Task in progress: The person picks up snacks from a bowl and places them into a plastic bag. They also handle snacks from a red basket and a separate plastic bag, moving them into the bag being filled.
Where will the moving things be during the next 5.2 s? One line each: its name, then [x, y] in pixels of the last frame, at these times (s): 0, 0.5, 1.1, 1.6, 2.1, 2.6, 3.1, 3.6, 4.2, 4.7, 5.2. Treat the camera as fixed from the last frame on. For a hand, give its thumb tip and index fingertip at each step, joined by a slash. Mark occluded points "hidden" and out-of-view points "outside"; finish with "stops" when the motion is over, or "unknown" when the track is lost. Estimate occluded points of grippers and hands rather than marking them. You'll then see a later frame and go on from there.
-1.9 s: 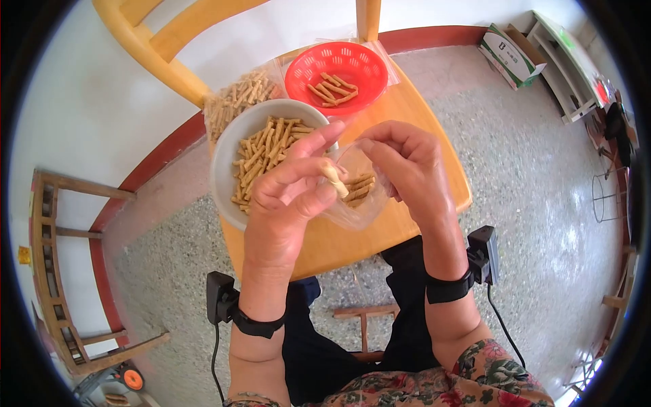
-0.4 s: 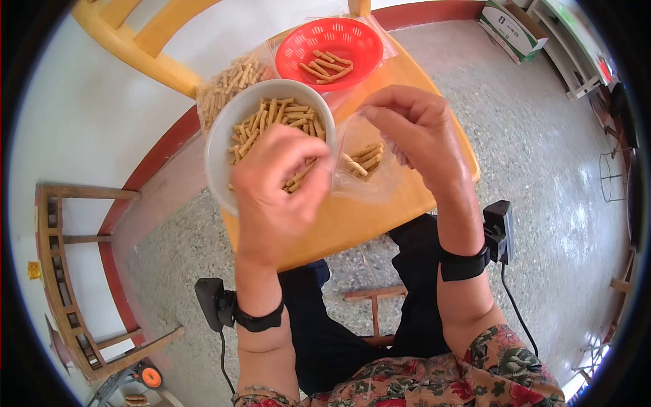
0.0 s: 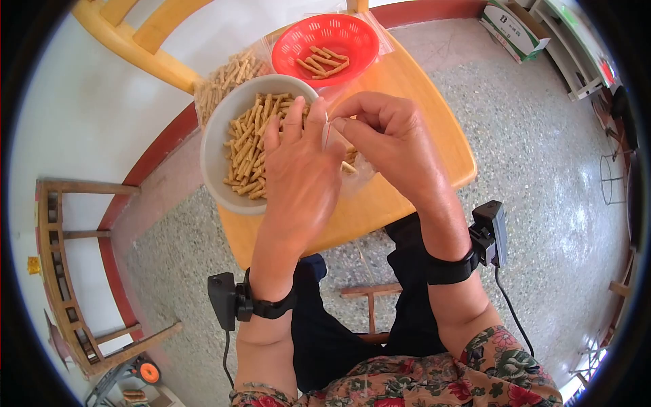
small clear zip bag: [354, 165] [356, 166] [354, 160] [355, 157] [344, 158] [352, 154] [348, 155] [360, 152] [351, 154] [352, 152] [366, 149]
left hand: [334, 158]/[337, 148] [342, 155]/[342, 139] [328, 164]/[332, 154] [291, 137]/[284, 125] [270, 137]/[276, 126] [271, 140]/[273, 133] [266, 127]/[274, 119] [344, 157]/[336, 158] [280, 134]/[286, 117] [290, 127]/[291, 110] [349, 151]/[353, 137]
right hand: [345, 128]/[338, 125] [342, 132]/[341, 134] [360, 125]/[355, 125] [363, 117]/[366, 124] [356, 118]/[358, 125] [366, 114]/[367, 121] [359, 118]/[361, 123] stops

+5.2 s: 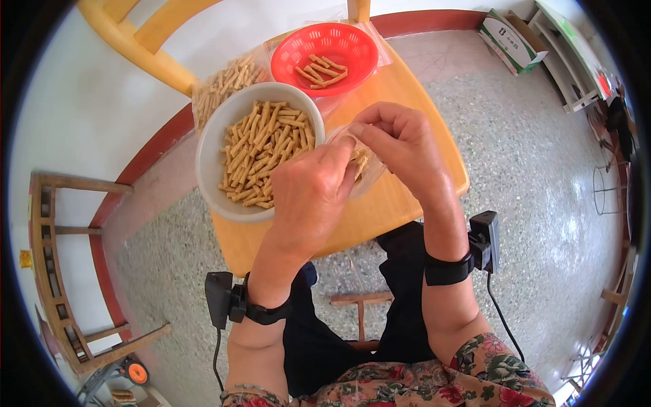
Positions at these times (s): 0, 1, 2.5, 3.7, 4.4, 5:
golden snack stick: hidden hidden hidden [302, 153] [332, 157] hidden
left hand: [345, 163]/[349, 150] [288, 163]/[287, 156] [247, 131]/[243, 127] [297, 166]/[293, 155] [338, 169]/[327, 156] [259, 135]/[259, 131]
right hand: [360, 129]/[358, 132] [366, 126]/[369, 134] [370, 119]/[370, 128] [362, 124]/[361, 130] [366, 125]/[365, 131] [369, 121]/[368, 126]

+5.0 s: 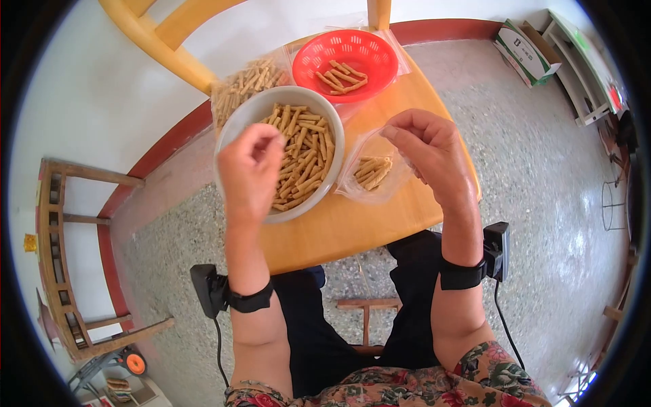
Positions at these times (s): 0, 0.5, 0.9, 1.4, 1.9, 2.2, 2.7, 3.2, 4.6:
golden snack stick: hidden hidden hidden [297, 145] [349, 154] [356, 145] [354, 153] hidden hidden
left hand: [280, 138]/[281, 134] [326, 163]/[324, 160] [327, 163]/[325, 159] [287, 140]/[291, 133] [350, 160]/[352, 147] [355, 153]/[355, 139] [355, 149]/[358, 146] [335, 144]/[331, 133] [342, 174]/[338, 160]

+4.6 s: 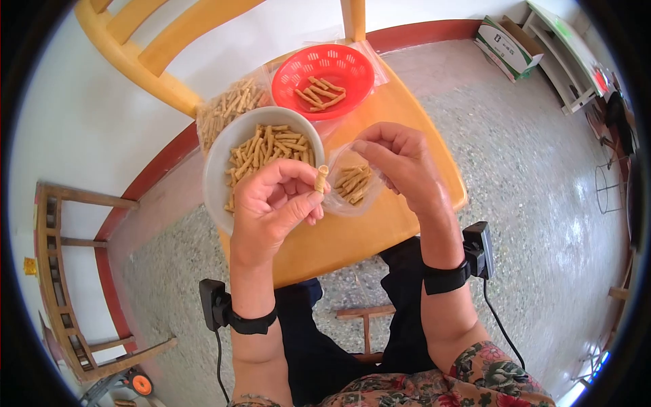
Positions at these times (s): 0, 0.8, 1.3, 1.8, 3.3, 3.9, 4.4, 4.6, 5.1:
small clear zip bag: [352, 181] [352, 179] [350, 179] [350, 178] [357, 178] [336, 188] [337, 186] [335, 186] [341, 187]
golden snack stick: hidden hidden hidden hidden hidden hidden hidden [280, 166] [294, 179]
left hand: [319, 194]/[314, 181] [258, 165]/[254, 159] [284, 171]/[277, 169] [272, 166]/[273, 163] [329, 190]/[324, 189] [258, 172]/[255, 175] [269, 163]/[265, 162] [274, 167]/[276, 162] [289, 181]/[290, 170]
right hand: [360, 143]/[356, 148] [361, 141]/[357, 145] [361, 139]/[358, 145] [358, 142]/[358, 148] [368, 139]/[364, 144] [351, 154]/[350, 161] stops

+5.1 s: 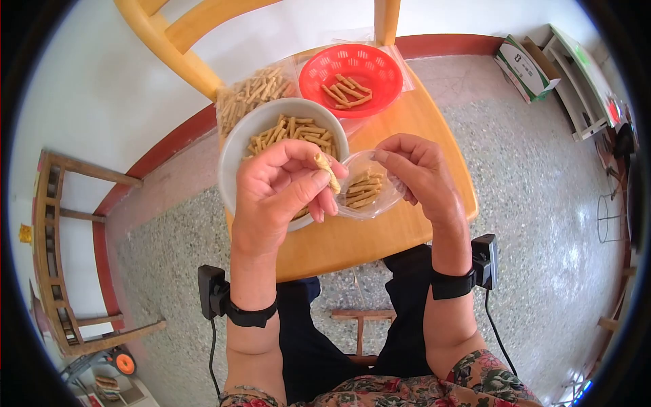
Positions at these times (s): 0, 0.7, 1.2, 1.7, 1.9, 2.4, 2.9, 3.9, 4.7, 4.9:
small clear zip bag: [366, 186] [363, 184] [359, 186] [357, 187] [357, 186] [358, 186] [361, 185] [381, 184] [369, 185] [370, 184]
left hand: [323, 174]/[324, 163] [291, 151]/[284, 147] [273, 151]/[272, 143] [279, 162]/[277, 156] [281, 162]/[285, 151] [288, 162]/[292, 156] [311, 154]/[315, 131] [362, 182]/[372, 161] [275, 167]/[275, 160] [271, 162]/[273, 156]

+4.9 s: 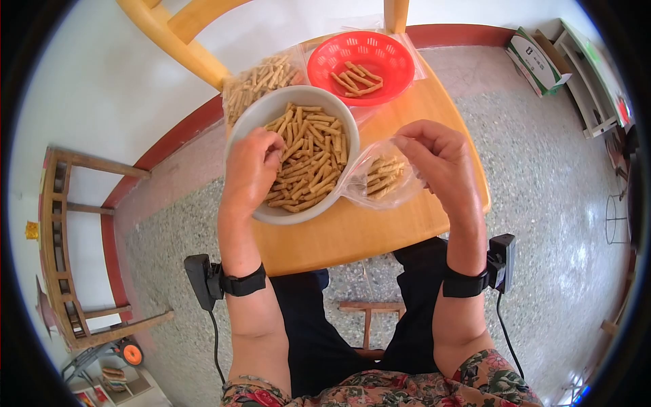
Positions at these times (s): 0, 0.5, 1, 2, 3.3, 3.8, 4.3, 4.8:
golden snack stick: hidden hidden hidden hidden hidden hidden [289, 149] [324, 144]
left hand: [278, 151]/[280, 145] [351, 146]/[355, 139] [289, 128]/[286, 119] [308, 150]/[312, 128] [259, 130]/[259, 127] [263, 166]/[265, 157] [282, 145]/[286, 140] [309, 139]/[310, 128]

